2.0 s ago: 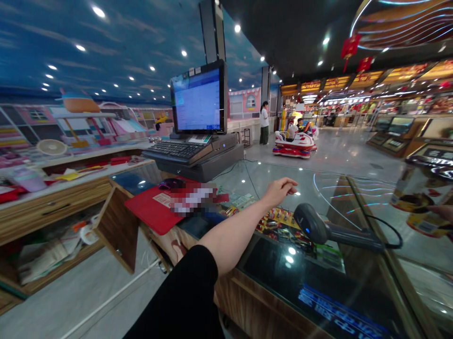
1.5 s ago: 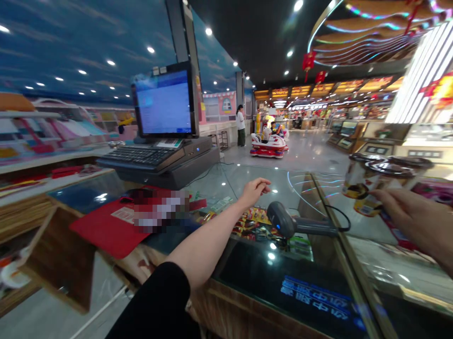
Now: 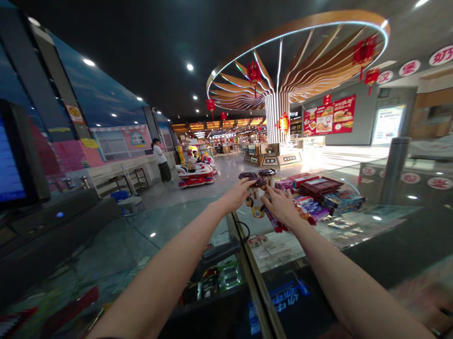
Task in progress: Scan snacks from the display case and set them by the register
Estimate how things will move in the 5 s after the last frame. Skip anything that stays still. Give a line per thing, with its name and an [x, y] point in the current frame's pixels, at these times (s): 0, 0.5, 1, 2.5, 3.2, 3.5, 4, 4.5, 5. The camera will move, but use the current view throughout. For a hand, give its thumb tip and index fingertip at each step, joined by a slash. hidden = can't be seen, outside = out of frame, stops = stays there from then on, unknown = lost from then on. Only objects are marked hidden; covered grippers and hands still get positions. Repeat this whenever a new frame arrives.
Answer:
white and brown snack cup: [258, 199] [251, 199] [241, 200] [194, 222] [195, 229] [195, 229] [196, 231] [190, 230] [183, 229]
black handheld barcode scanner: [204, 267] [204, 267] [204, 267] [204, 267] [204, 267] [204, 267] [204, 267] [205, 261] [217, 247]
left hand: [249, 194]/[256, 183] [246, 196]/[240, 190] [239, 197]/[235, 186] [170, 230]/[172, 220] [175, 241]/[170, 236] [181, 247]/[173, 219] [180, 249]/[181, 225] [176, 250]/[174, 227] [169, 247]/[164, 227]
right hand: [263, 197]/[264, 186] [254, 202]/[256, 187] [247, 200]/[247, 185] [217, 220]/[211, 212] [217, 220]/[212, 214] [218, 220]/[215, 212] [215, 271]/[205, 245] [220, 267]/[207, 246] [228, 256]/[219, 238]

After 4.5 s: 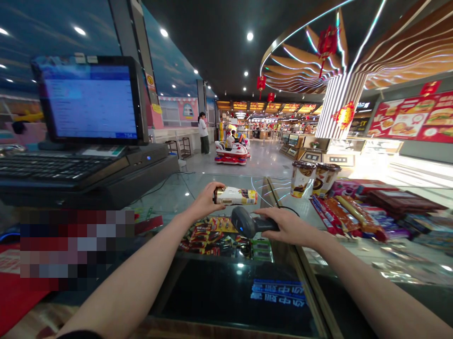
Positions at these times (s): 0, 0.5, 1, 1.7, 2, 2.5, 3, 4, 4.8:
white and brown snack cup: [235, 196] [228, 193] [225, 191] [225, 192] [226, 193] [227, 196] [228, 196] [236, 193] [241, 190]
black handheld barcode scanner: [251, 224] [262, 217] [266, 214] [265, 214] [261, 222] [258, 230] [257, 235] stops
left hand: [224, 207]/[225, 188] [218, 203]/[216, 186] [216, 202]/[213, 184] [216, 202]/[213, 185] [216, 203]/[215, 185] [215, 205]/[217, 187] [215, 205]/[218, 184] [223, 198]/[227, 174] [225, 190]/[227, 181]
right hand: [264, 235]/[254, 214] [273, 229]/[264, 211] [277, 226]/[269, 211] [277, 226]/[269, 211] [273, 234]/[263, 214] [273, 246]/[261, 222] [270, 245]/[259, 227] [253, 199]/[247, 185] [256, 200]/[248, 189]

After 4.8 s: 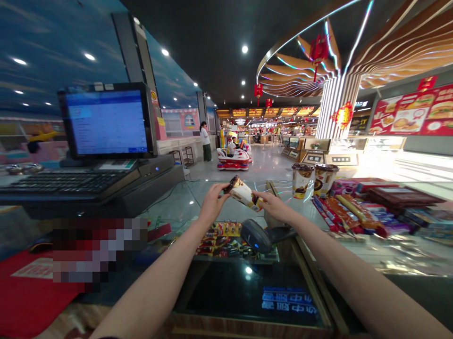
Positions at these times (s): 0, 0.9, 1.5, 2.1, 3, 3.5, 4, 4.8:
white and brown snack cup: [244, 194] [245, 195] [241, 194] [195, 192] [175, 185] [174, 184] [174, 183] [175, 178]
left hand: [229, 195]/[231, 186] [231, 191]/[238, 179] [227, 197]/[233, 176] [186, 191]/[188, 177] [171, 182]/[170, 171] [172, 182]/[166, 169] [170, 184]/[165, 172] [204, 192]/[205, 180]
right hand: [260, 203]/[251, 192] [255, 191]/[253, 173] [248, 192]/[251, 174] [195, 188]/[195, 176] [176, 183]/[184, 170] [174, 183]/[179, 171] [180, 184]/[188, 172] [227, 185]/[226, 175]

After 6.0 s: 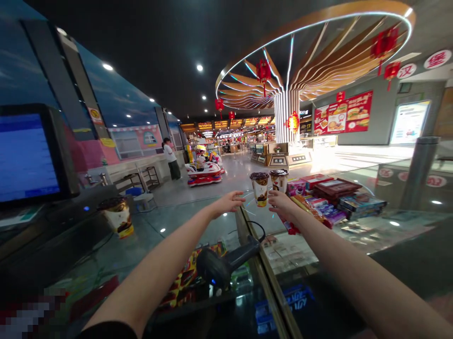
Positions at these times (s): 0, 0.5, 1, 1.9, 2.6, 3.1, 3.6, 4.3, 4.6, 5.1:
white and brown snack cup: [260, 189] [260, 189] [259, 189] [222, 206] [204, 216] [192, 216] [186, 222] [214, 223] [215, 226] [214, 228]
left hand: [245, 205]/[246, 194] [255, 199]/[253, 182] [257, 201]/[261, 184] [216, 220]/[220, 196] [193, 217]/[194, 200] [180, 211]/[181, 203] [165, 221]/[167, 218] [197, 230]/[195, 215] [201, 236]/[198, 216] [200, 243]/[199, 221]
right hand: [268, 201]/[265, 192] [265, 194]/[266, 182] [263, 196]/[260, 186] [225, 211]/[224, 203] [206, 219]/[200, 211] [206, 223]/[207, 212] [201, 226]/[203, 216] [236, 209]/[232, 207] [236, 214]/[232, 211] [237, 218]/[231, 210]

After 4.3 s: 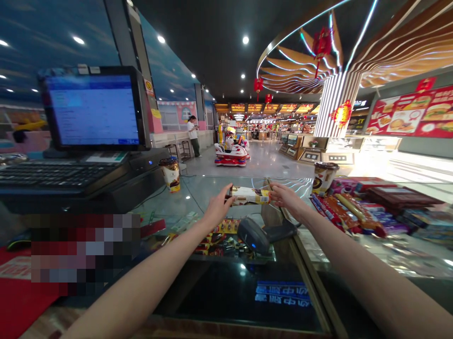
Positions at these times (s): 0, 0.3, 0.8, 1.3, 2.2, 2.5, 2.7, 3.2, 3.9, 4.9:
white and brown snack cup: [249, 196] [250, 198] [249, 200] [252, 201] [243, 198] [238, 195] [235, 194] [233, 193] [232, 193] [235, 199]
black handheld barcode scanner: [262, 235] [262, 235] [262, 235] [262, 235] [260, 232] [266, 218] [268, 214] [269, 213] [268, 220] [264, 233]
left hand: [234, 198]/[233, 184] [237, 203]/[235, 186] [235, 209]/[236, 190] [236, 210]/[243, 190] [232, 206]/[240, 190] [228, 207]/[233, 188] [225, 206]/[230, 188] [223, 205]/[228, 187] [223, 205]/[228, 187] [222, 205]/[232, 190]
right hand: [273, 188]/[268, 186] [272, 193]/[267, 189] [274, 196]/[268, 188] [276, 237]/[261, 219] [273, 244]/[261, 227] [277, 230]/[268, 214] [277, 226]/[270, 211] [277, 225]/[270, 211] [277, 232]/[268, 216] [275, 218]/[264, 209]

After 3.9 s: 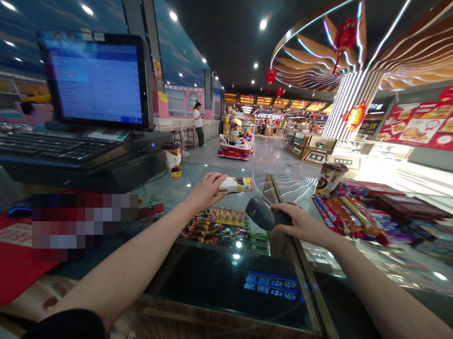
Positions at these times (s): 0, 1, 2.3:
black handheld barcode scanner: [267, 215] [260, 230] [260, 230]
left hand: [222, 195]/[229, 177] [222, 195]/[233, 181] [226, 182]/[217, 168]
right hand: [275, 228]/[268, 211] [275, 214]/[264, 204] [238, 191]/[233, 178]

